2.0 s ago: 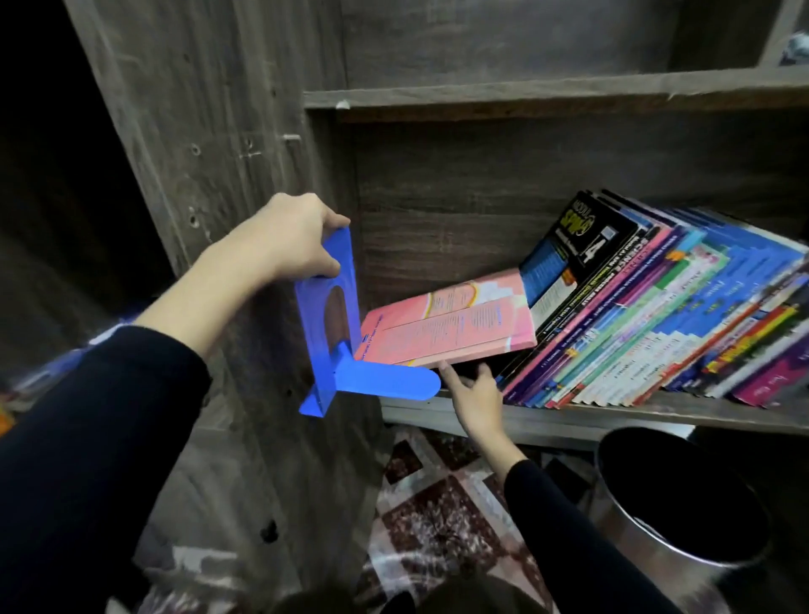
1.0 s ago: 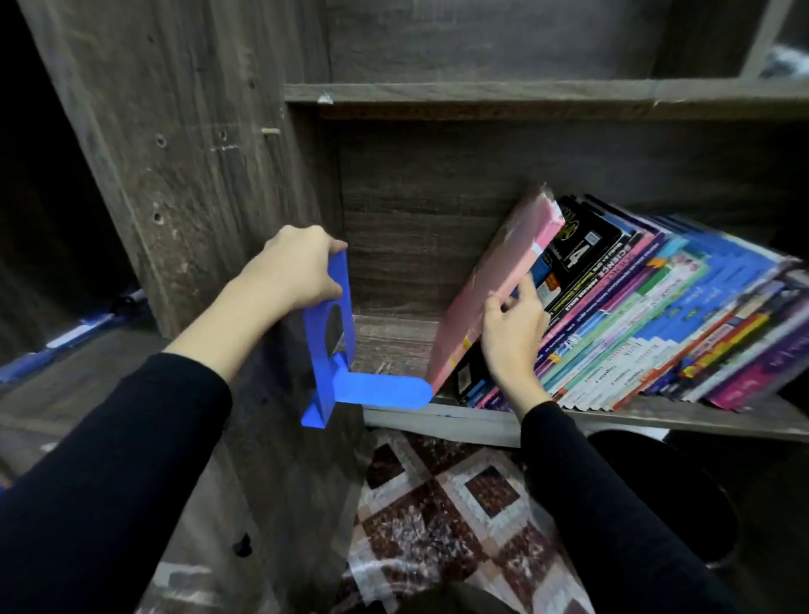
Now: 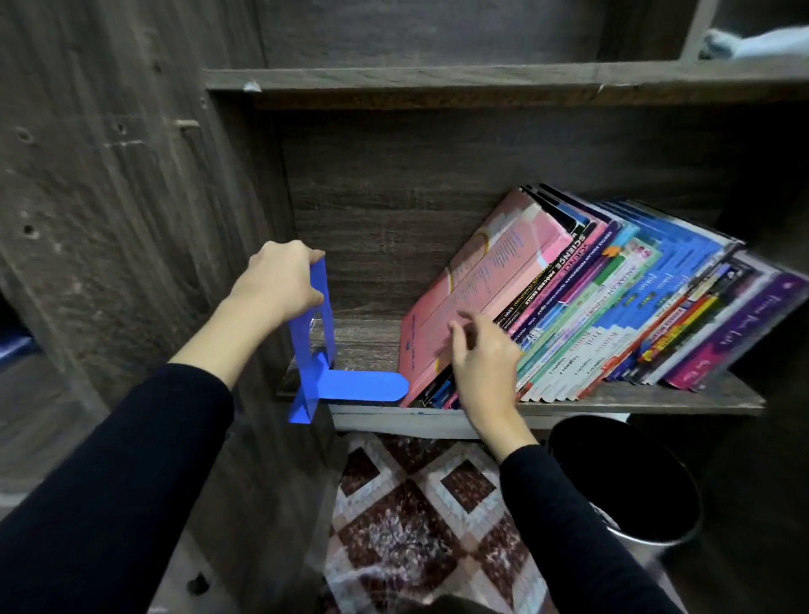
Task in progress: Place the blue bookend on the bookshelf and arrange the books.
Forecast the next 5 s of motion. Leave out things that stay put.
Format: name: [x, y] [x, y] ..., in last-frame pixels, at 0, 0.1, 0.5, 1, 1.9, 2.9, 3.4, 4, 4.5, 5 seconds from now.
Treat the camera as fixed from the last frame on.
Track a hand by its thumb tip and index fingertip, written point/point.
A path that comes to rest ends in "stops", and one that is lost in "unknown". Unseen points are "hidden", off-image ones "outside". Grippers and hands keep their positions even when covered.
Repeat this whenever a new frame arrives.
blue bookend: [316, 357] [315, 354] [310, 322] [308, 321] [311, 330] [332, 278] stops
light pink book: [478, 285] [478, 285] [478, 285] [478, 285] [478, 285] [478, 285] [478, 285] [482, 299] [476, 284] [419, 270]
bunch of pink and black science books: [544, 289] [544, 289] [544, 289] [544, 289] [544, 289] [513, 307] [513, 307] [511, 296] [489, 283] [451, 256]
left hand: [319, 292]/[319, 242] [318, 287]/[318, 238] [307, 261]/[304, 218] [308, 271]/[309, 235] [339, 235]/[333, 210] [583, 254]/[601, 200] [593, 244]/[617, 196] [579, 234]/[596, 203] [546, 220]/[564, 190] [461, 209]/[460, 167]
right hand: [454, 322]/[457, 316] [426, 336]/[424, 327] [381, 347]/[388, 339] [387, 348]/[380, 346] [376, 343]/[373, 334] [444, 370]/[502, 336] [440, 378]/[503, 342] [417, 371]/[486, 332] [413, 364]/[484, 326] [396, 357]/[437, 312]

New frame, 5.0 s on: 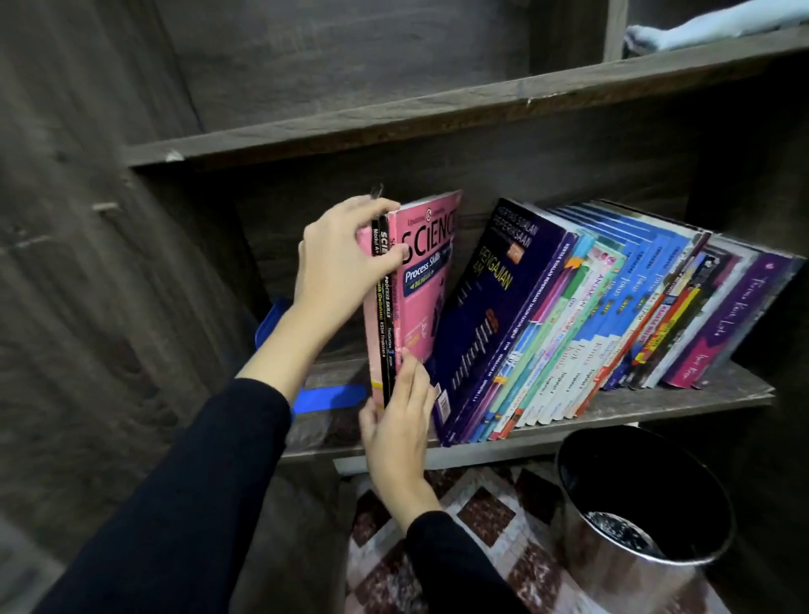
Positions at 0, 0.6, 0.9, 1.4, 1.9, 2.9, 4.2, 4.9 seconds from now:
light pink book: [372, 317] [361, 336] [342, 350] [293, 346] [254, 348] [233, 338] [233, 337] [222, 343]
bunch of pink and black science books: [411, 291] [396, 303] [367, 306] [324, 303] [280, 324] [272, 320] [272, 318] [263, 323]
left hand: [407, 246]/[400, 202] [393, 249]/[374, 249] [361, 264]/[343, 269] [311, 254]/[297, 259] [288, 274]/[264, 274] [260, 340]/[249, 319] [254, 393]/[257, 388] [258, 405]/[288, 430]
right hand: [374, 403]/[409, 350] [369, 417]/[411, 365] [364, 417]/[391, 366] [319, 416]/[343, 362] [274, 435]/[312, 369] [285, 435]/[307, 370] [265, 412]/[289, 348] [280, 398]/[280, 339]

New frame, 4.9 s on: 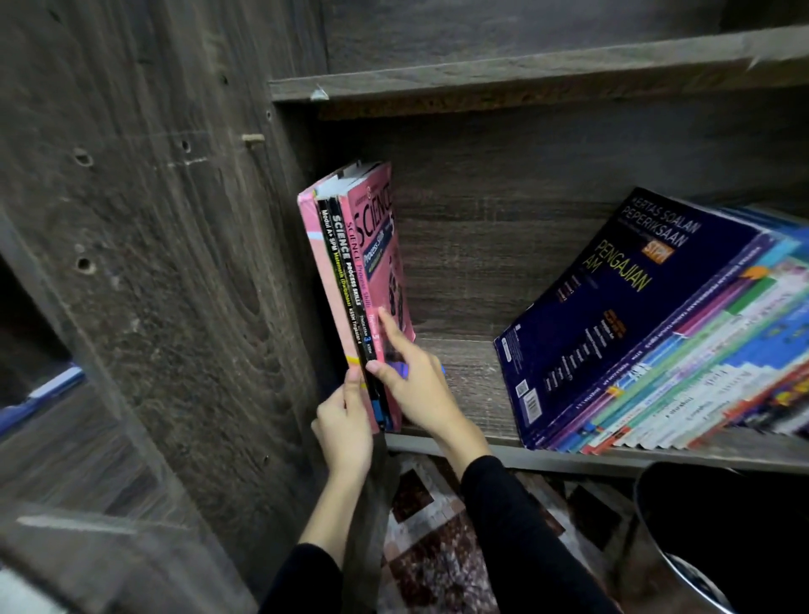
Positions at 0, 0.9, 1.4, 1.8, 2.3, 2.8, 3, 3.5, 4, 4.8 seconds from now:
bunch of purple books: [619, 314] [619, 314] [619, 314] [619, 314] [626, 344] [614, 339] [602, 333] [546, 294] [417, 277] [397, 284]
left hand: [347, 366]/[371, 398] [328, 384]/[329, 371] [476, 323]/[476, 309] [574, 305]/[573, 272] [757, 268]/[787, 221] [757, 267]/[765, 218] [698, 267]/[731, 211] [585, 232]/[569, 225] [423, 220]/[411, 219] [393, 346]/[365, 318]
right hand: [371, 365]/[378, 305] [391, 362]/[397, 335] [498, 401]/[509, 380] [541, 451]/[575, 430] [553, 426]/[603, 399] [551, 411]/[624, 396] [541, 402]/[597, 383] [476, 411]/[536, 367] [400, 399]/[425, 348] [399, 416]/[420, 363]

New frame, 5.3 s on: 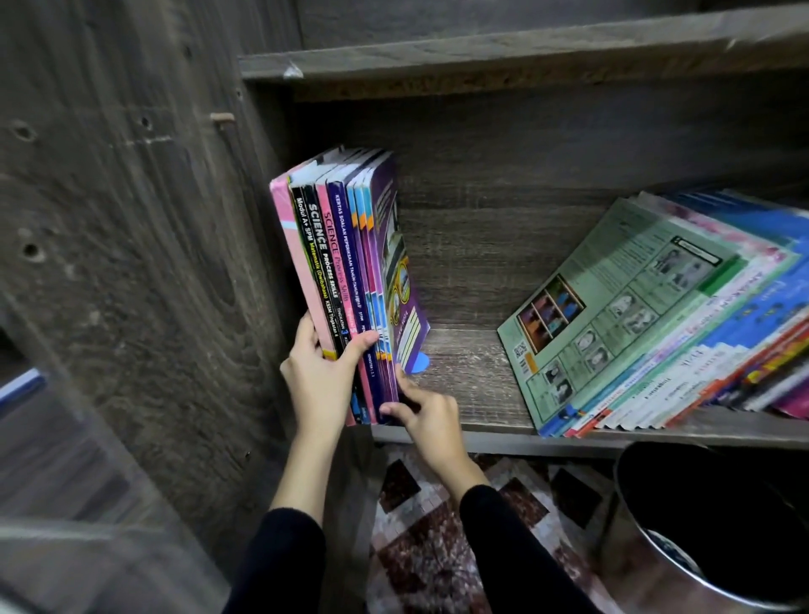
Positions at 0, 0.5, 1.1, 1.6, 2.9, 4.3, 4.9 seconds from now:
bunch of green books: [619, 310] [619, 310] [619, 310] [619, 310] [573, 300] [408, 290] [400, 291]
left hand: [375, 327]/[343, 310] [378, 328]/[332, 304] [366, 366]/[340, 340] [557, 335]/[553, 315] [655, 252]/[598, 199] [410, 343]/[381, 318] [400, 360]/[383, 363]
right hand: [379, 408]/[394, 367] [385, 403]/[401, 359] [435, 395]/[434, 376] [564, 406]/[582, 384] [526, 388]/[592, 351] [412, 410]/[432, 351] [406, 410]/[425, 375]

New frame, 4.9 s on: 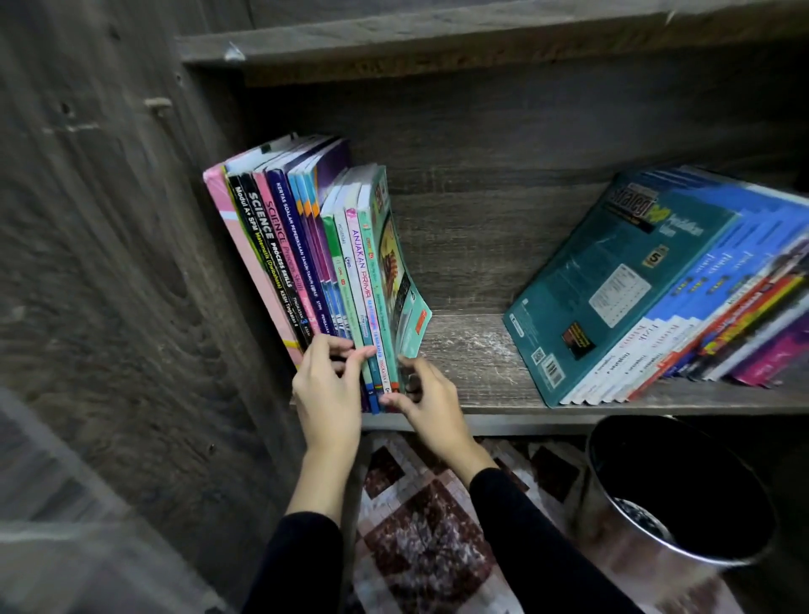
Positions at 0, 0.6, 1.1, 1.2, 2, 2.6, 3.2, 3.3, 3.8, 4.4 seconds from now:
bunch of teal and blue books: [619, 289] [619, 289] [619, 289] [619, 289] [623, 286] [612, 282] [587, 282] [577, 282] [414, 278] [406, 297]
left hand: [367, 346]/[350, 350] [367, 341]/[345, 357] [458, 391]/[439, 362] [503, 396]/[484, 361] [626, 365]/[570, 316] [604, 361]/[562, 318] [567, 360]/[539, 314] [553, 358]/[526, 313] [441, 371]/[392, 342] [438, 421]/[398, 387]
right hand: [378, 396]/[396, 360] [377, 395]/[399, 357] [534, 385]/[528, 367] [577, 378]/[568, 355] [747, 244]/[783, 185] [656, 227]/[711, 189] [636, 221]/[690, 209] [618, 226]/[658, 213] [401, 233]/[416, 200] [393, 333]/[408, 259]

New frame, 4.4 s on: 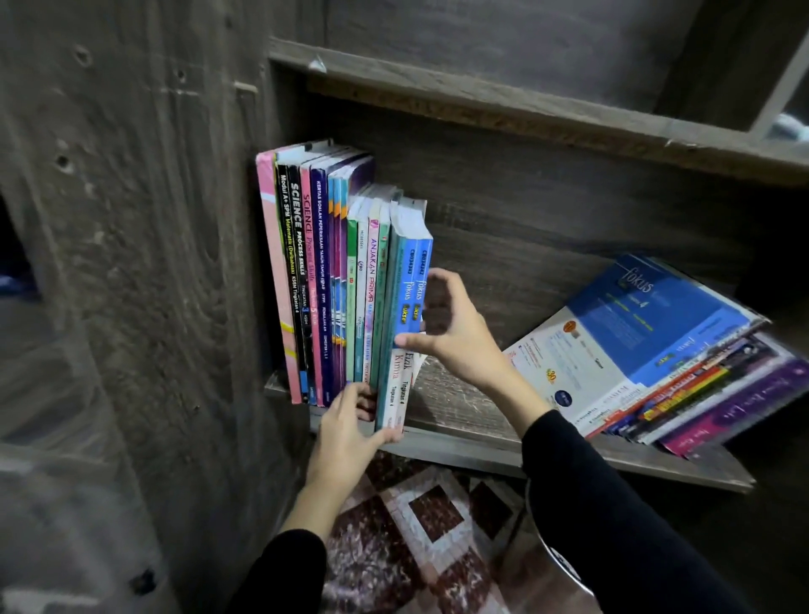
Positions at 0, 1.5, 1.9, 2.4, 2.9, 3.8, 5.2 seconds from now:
bunch of blue and orange books: [626, 342] [626, 342] [634, 340] [637, 343] [619, 342] [448, 317] [455, 313]
left hand: [406, 430]/[375, 392] [553, 426]/[519, 367] [627, 419]/[597, 359] [617, 422]/[591, 358] [584, 416]/[552, 364] [456, 408]/[401, 378] [434, 333]/[431, 202]
right hand: [390, 339]/[417, 277] [600, 344]/[593, 332] [719, 328]/[746, 326] [679, 309]/[731, 301] [622, 284]/[662, 266] [424, 273]/[445, 237] [405, 408]/[446, 362]

